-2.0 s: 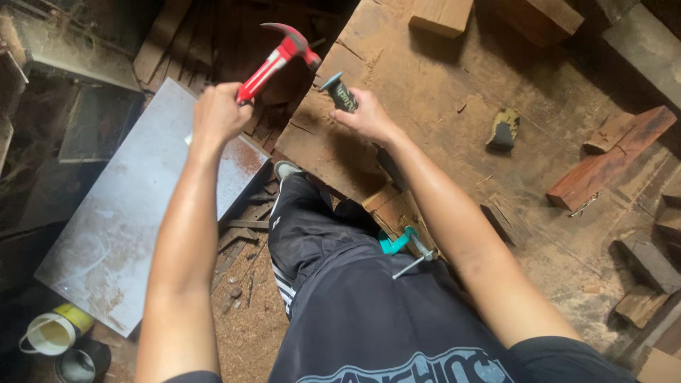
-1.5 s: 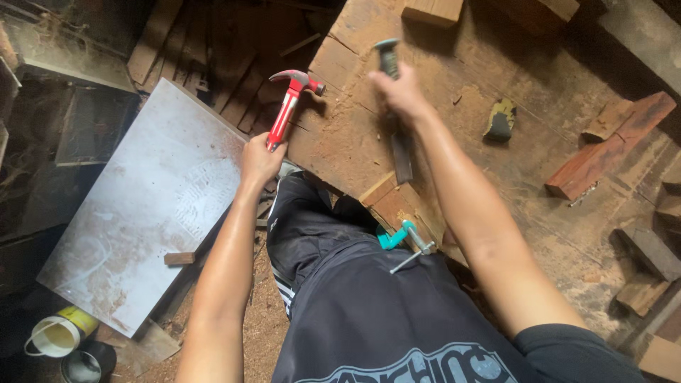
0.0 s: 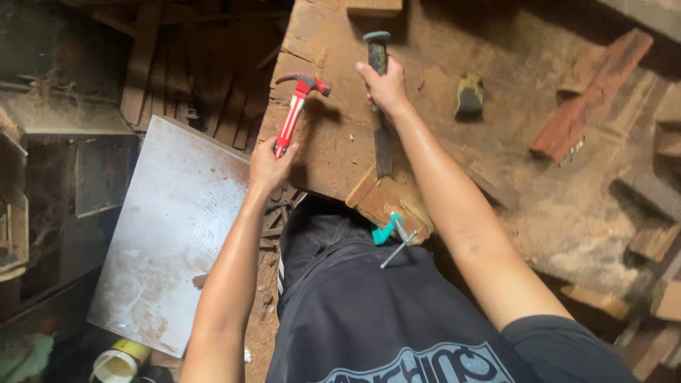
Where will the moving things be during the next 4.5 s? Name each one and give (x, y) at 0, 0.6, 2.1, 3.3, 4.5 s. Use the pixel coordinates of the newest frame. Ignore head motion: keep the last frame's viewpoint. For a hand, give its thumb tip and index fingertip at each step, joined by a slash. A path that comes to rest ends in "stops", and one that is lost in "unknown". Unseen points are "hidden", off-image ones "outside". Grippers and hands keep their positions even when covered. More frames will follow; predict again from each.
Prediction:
red claw hammer: (291, 119) (293, 100) (321, 7) (312, 21) (296, 5)
chisel with black and blue handle: (380, 104) (379, 107) (378, 109) (365, 116) (370, 120)
left hand: (297, 146)/(284, 153) (292, 127)/(282, 127) (306, 33)/(301, 25) (287, 33)/(292, 24) (277, 29)/(277, 20)
right hand: (360, 68)/(370, 75) (358, 70)/(369, 76) (359, 71)/(372, 79) (341, 85)/(355, 91) (344, 87)/(361, 94)

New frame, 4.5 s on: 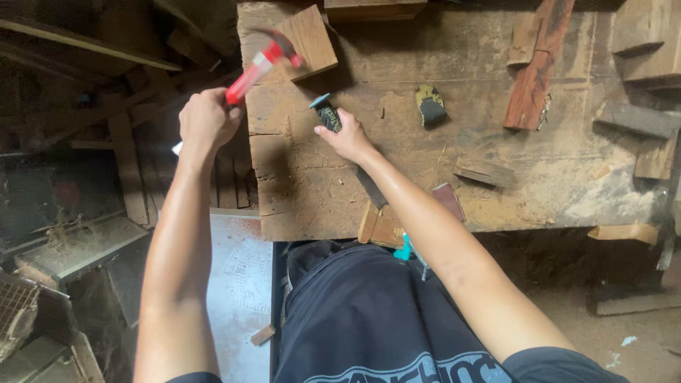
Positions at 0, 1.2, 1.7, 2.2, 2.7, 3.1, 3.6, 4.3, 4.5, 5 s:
red claw hammer: (247, 82) (253, 93) (279, 126) (309, 153) (345, 158) (371, 151) (377, 160) stops
chisel with black and blue handle: (349, 150) (346, 147) (370, 137) (416, 141) (466, 166) (475, 160) (472, 153) (461, 148) stops
reddish-brown sanding block: (448, 202) (448, 202) (448, 202) (448, 202) (448, 202) (448, 202) (448, 202) (450, 191) (453, 192) (406, 181)
left hand: (238, 108)/(236, 99) (241, 114)/(235, 109) (272, 153)/(272, 152) (304, 179)/(301, 176) (347, 185)/(334, 180) (387, 194)/(365, 163) (396, 199)/(373, 164) (401, 210)/(384, 172) (399, 208)/(383, 177) (412, 208)/(398, 189)
right hand: (315, 130)/(333, 130) (315, 129)/(331, 125) (344, 104)/(354, 107) (415, 99)/(423, 108) (496, 132)/(490, 145) (495, 126)/(495, 136) (480, 128)/(485, 129) (459, 196)/(469, 180) (457, 203)/(475, 187) (421, 177)/(426, 166)

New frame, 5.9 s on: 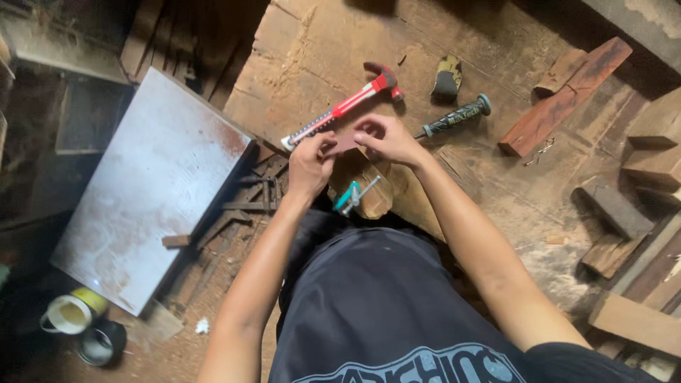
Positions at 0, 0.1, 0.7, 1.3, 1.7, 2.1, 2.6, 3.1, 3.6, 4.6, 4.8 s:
reddish-brown sanding block: (344, 141) (344, 138) (336, 139) (340, 144) (347, 147) (351, 142) (351, 151) (351, 163) (347, 157) (349, 168) (348, 160)
left hand: (333, 152)/(332, 132) (339, 161)/(330, 139) (330, 155)/(320, 153) (330, 158)/(322, 156) (329, 163)/(325, 154) (331, 160)/(325, 157) (330, 167)/(323, 164) (330, 176)/(325, 178) (320, 173)/(322, 163) (322, 186)/(324, 178) (319, 182)/(321, 170)
right hand: (359, 136)/(356, 129) (356, 136)/(353, 119) (344, 142)/(343, 132) (347, 146)/(346, 134) (347, 149)/(348, 138) (350, 148)/(349, 139) (350, 151)/(341, 145) (356, 166)/(345, 158) (347, 159)/(335, 151) (350, 171)/(337, 165) (346, 166)/(332, 158)

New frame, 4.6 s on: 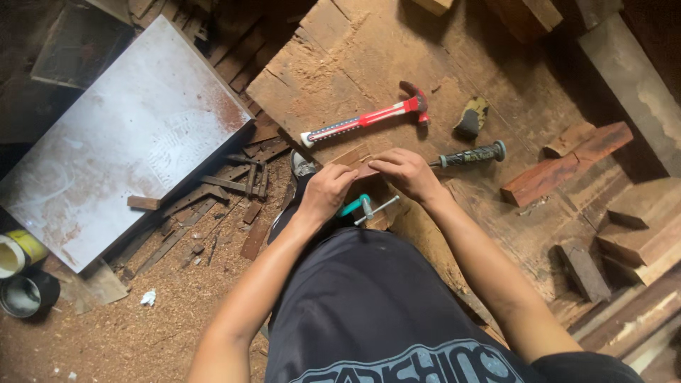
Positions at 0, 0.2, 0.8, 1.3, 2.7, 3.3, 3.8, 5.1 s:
reddish-brown sanding block: (365, 169) (365, 162) (369, 158) (375, 161) (367, 153) (374, 153) (372, 154) (433, 130)
left hand: (351, 179)/(356, 172) (349, 173)/(355, 163) (351, 168)/(358, 158) (356, 174)/(364, 160) (360, 164)/(352, 143) (363, 159)/(357, 143) (363, 161)/(354, 141) (370, 163)/(362, 139)
right hand: (384, 173)/(375, 163) (383, 167)/(373, 154) (382, 161)/(373, 150) (383, 156)/(389, 142) (371, 146)/(389, 145) (374, 147)/(393, 150) (381, 149)/(400, 155) (430, 137)/(454, 131)

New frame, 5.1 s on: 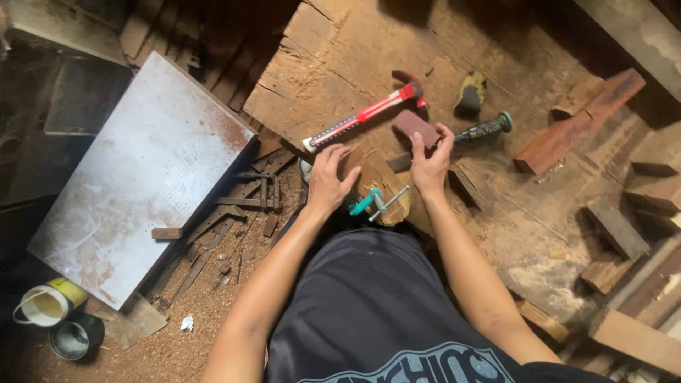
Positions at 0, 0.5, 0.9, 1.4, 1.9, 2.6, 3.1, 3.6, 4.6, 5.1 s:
chisel with black and blue handle: (453, 139) (453, 139) (453, 139) (453, 139) (453, 139) (453, 139) (448, 151) (443, 138) (351, 102) (324, 95)
reddish-brown sanding block: (415, 129) (423, 135) (423, 135) (423, 135) (423, 135) (416, 135) (422, 141) (422, 141) hidden hidden
left hand: (358, 171)/(347, 149) (367, 160)/(365, 155) (361, 164)/(359, 156) (360, 172)/(359, 163) (343, 174)/(340, 166) (375, 180)/(376, 154) (367, 174)/(369, 154) (355, 172)/(350, 149) (309, 155)/(306, 140) (309, 155)/(305, 142)
right hand: (414, 135)/(438, 126) (405, 162)/(421, 142) (376, 166)/(378, 152) (369, 166)/(376, 152) (375, 154)/(376, 150) (414, 144)/(431, 121) (475, 141)/(511, 140) (481, 113)/(485, 105) (337, 47)/(344, 35) (289, 55)/(293, 41)

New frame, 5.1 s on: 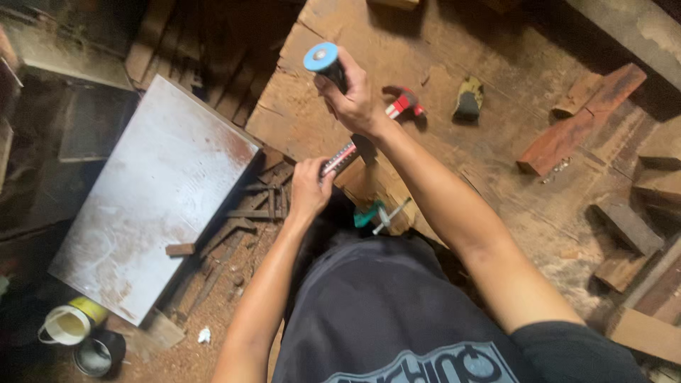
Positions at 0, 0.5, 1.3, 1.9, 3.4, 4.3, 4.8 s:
red claw hammer: (356, 144) (356, 144) (356, 144) (356, 144) (356, 144) (378, 134) (347, 132)
chisel with black and blue handle: (349, 115) (371, 118) (384, 126) (379, 127) (364, 121) (365, 104) (350, 97)
left hand: (333, 172)/(329, 159) (338, 178)/(334, 165) (344, 181)/(340, 167) (346, 183)/(341, 170) (337, 180)/(330, 166) (369, 162)/(357, 157) (349, 152)/(341, 151)
right hand: (318, 80)/(319, 66) (335, 76)/(335, 70) (331, 84)/(330, 71) (337, 79)/(334, 76) (317, 74)/(321, 70) (317, 78)/(319, 69) (304, 80)/(311, 71)

